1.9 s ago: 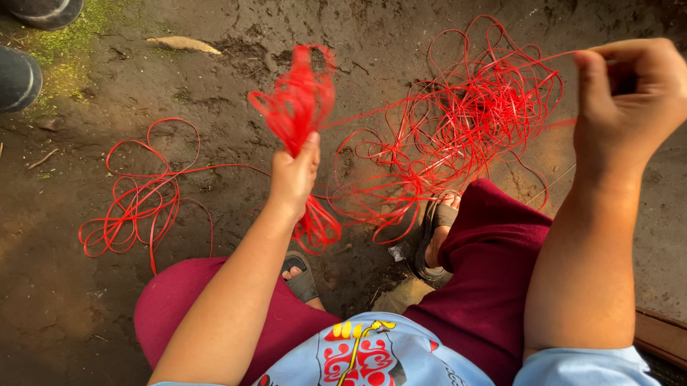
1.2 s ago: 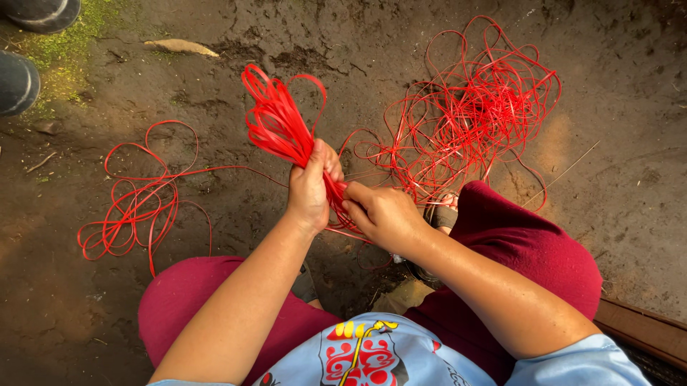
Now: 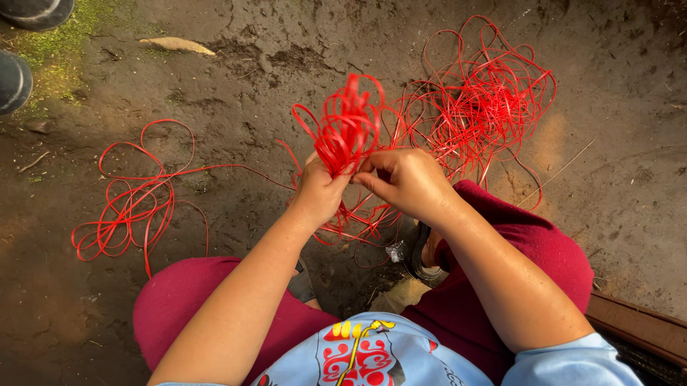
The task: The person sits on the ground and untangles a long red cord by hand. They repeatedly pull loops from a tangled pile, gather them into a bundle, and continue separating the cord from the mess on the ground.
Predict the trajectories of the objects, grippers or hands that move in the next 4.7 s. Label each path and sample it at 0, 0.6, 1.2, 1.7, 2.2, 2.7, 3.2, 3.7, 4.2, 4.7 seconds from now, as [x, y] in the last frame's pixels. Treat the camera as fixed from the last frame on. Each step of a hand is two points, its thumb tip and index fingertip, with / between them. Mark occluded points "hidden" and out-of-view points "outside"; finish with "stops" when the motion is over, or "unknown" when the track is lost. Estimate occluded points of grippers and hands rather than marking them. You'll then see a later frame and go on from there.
looped bundle of red cord: [339, 155] [339, 152] [287, 144] [302, 145] [199, 123] [297, 133] [337, 158] [308, 152] [269, 138] [209, 115]
left hand: [355, 165]/[360, 159] [355, 162]/[356, 169] [299, 129]/[304, 161] [304, 136]/[322, 158] [196, 97]/[222, 125] [313, 133]/[331, 151] [360, 165]/[361, 173] [321, 139]/[334, 160] [274, 120]/[289, 148] [225, 99]/[245, 125]
right hand: [359, 181]/[370, 174] [370, 152]/[376, 156] [446, 103]/[457, 107] [328, 181]/[338, 175] [361, 211]/[362, 212] [378, 184]/[381, 174] [386, 157]/[396, 145] [388, 154]/[389, 149] [347, 197]/[352, 195] [437, 131]/[439, 132]

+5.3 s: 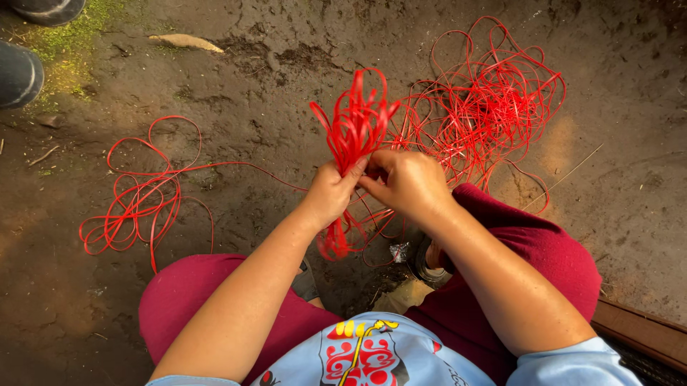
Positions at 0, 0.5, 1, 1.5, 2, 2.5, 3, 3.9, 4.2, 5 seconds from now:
looped bundle of red cord: [346, 160] [291, 146] [315, 151] [297, 145] [201, 122] [332, 157] [333, 157] [335, 157] [289, 148] [180, 119]
left hand: [363, 161]/[370, 168] [304, 131]/[314, 161] [323, 159]/[340, 157] [305, 131]/[316, 155] [212, 98]/[231, 136] [348, 153]/[362, 165] [351, 150]/[361, 170] [355, 151]/[355, 154] [299, 135]/[310, 157] [161, 90]/[183, 127]
right hand: [362, 183]/[373, 174] [572, 57]/[569, 78] [348, 184]/[358, 197] [345, 195]/[354, 208] [432, 135]/[431, 138] [355, 189]/[362, 178] [372, 179]/[378, 169] [352, 181]/[352, 171] [345, 196]/[349, 201] [388, 155]/[394, 153]

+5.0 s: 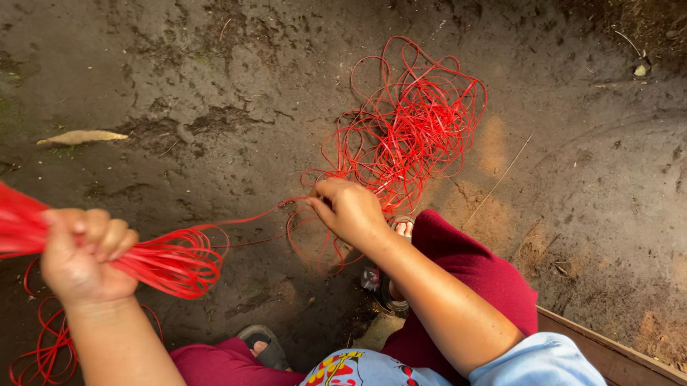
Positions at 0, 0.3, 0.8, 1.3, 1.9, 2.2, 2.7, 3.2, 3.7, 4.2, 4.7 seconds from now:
looped bundle of red cord: [70, 241] [214, 201] [254, 194] [203, 186] [175, 197] [116, 205] [179, 202] [144, 212] [118, 219] [76, 228] [137, 218]
left hand: [47, 214]/[83, 242] [240, 192]/[258, 205] [273, 189]/[281, 203] [217, 173]/[231, 186] [190, 177]/[210, 191] [130, 180]/[158, 196] [189, 181]/[218, 196] [155, 184]/[171, 204] [120, 191]/[154, 211] [58, 204]/[109, 222] [157, 203]/[179, 210]
right hand: [308, 207]/[315, 203] [283, 242]/[287, 238] [283, 222]/[291, 218] [311, 198]/[313, 193] [349, 165]/[354, 157] [418, 159]/[427, 150] [373, 216]/[346, 177] [266, 238]/[281, 242] [249, 226]/[261, 230] [328, 209]/[331, 205] [315, 231]/[321, 225]

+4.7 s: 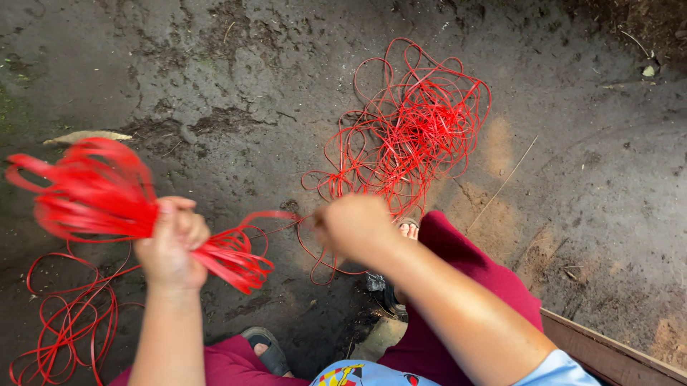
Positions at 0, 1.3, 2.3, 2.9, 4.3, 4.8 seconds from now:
looped bundle of red cord: [142, 218] [266, 213] [255, 216] [246, 216] [239, 212] [141, 216]
left hand: [162, 203]/[183, 210] [285, 211]/[286, 213] [247, 209]/[282, 193] [240, 210]/[270, 191] [232, 194]/[261, 200] [105, 196]/[146, 220]
right hand: [317, 231]/[323, 225] [354, 121]/[363, 116] [264, 213]/[269, 207] [253, 214]/[250, 191] [260, 212]/[254, 199] [291, 207]/[275, 209]

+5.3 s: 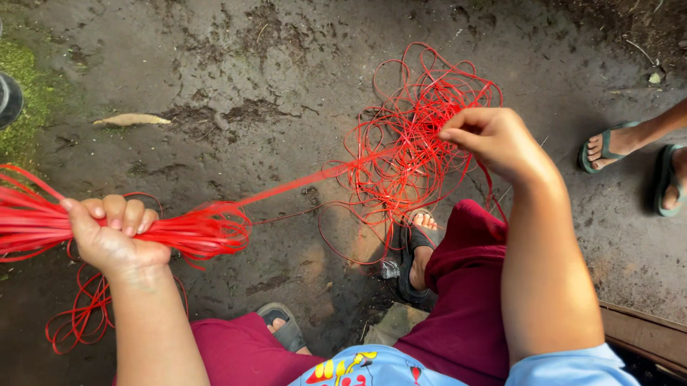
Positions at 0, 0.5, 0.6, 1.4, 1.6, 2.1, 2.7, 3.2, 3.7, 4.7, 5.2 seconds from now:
looped bundle of red cord: [97, 227] [229, 203] [262, 206] [198, 200] [176, 200] [241, 212] [274, 210] [306, 212] [229, 198] [286, 208] [293, 205]
left hand: [56, 201]/[99, 215] [248, 187]/[262, 201] [280, 194]/[297, 203] [226, 187]/[228, 201] [200, 182]/[204, 198] [260, 197]/[267, 213] [302, 200]/[296, 205] [337, 219]/[333, 198] [235, 180]/[254, 197] [302, 204]/[313, 201] [310, 202]/[311, 196]
right hand: [444, 136]/[444, 139] [339, 211]/[348, 201] [327, 216]/[340, 210] [445, 144]/[445, 138] [454, 134]/[448, 119] [367, 178]/[370, 134] [366, 164]/[363, 170] [314, 175]/[318, 175] [315, 202]/[303, 192] [307, 235]/[311, 229] [396, 152]/[399, 142]

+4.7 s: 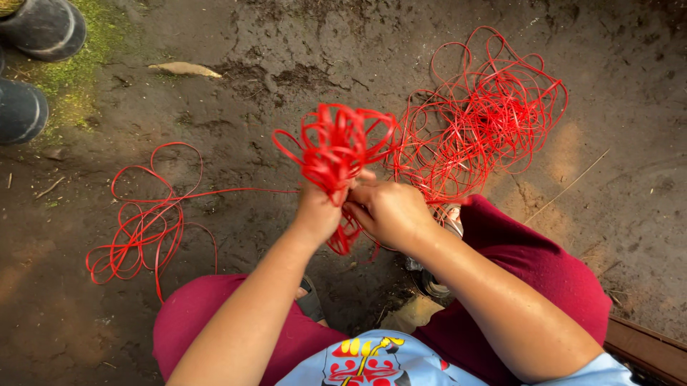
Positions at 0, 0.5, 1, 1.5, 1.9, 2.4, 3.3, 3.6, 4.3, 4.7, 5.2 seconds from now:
looped bundle of red cord: [335, 178] [342, 177] [277, 160] [318, 169] [312, 171] [286, 156] [348, 178] [344, 173] [332, 169] [311, 162] [202, 132]
left hand: [352, 177]/[363, 176] [357, 177]/[358, 171] [284, 141]/[300, 166] [326, 153]/[341, 169] [319, 152]/[336, 171] [287, 137]/[304, 160] [361, 172]/[368, 178] [366, 185]/[358, 177] [335, 172]/[355, 166] [319, 141]/[336, 161] [208, 114]/[228, 136]
right hand: [352, 209]/[356, 204] [464, 139]/[468, 129] [567, 90]/[570, 113] [354, 191]/[357, 186] [361, 188]/[373, 198] [363, 192]/[376, 197] [360, 200]/[369, 190] [424, 153]/[426, 137] [356, 171]/[363, 177] [348, 185]/[357, 192] [421, 174]/[421, 168]

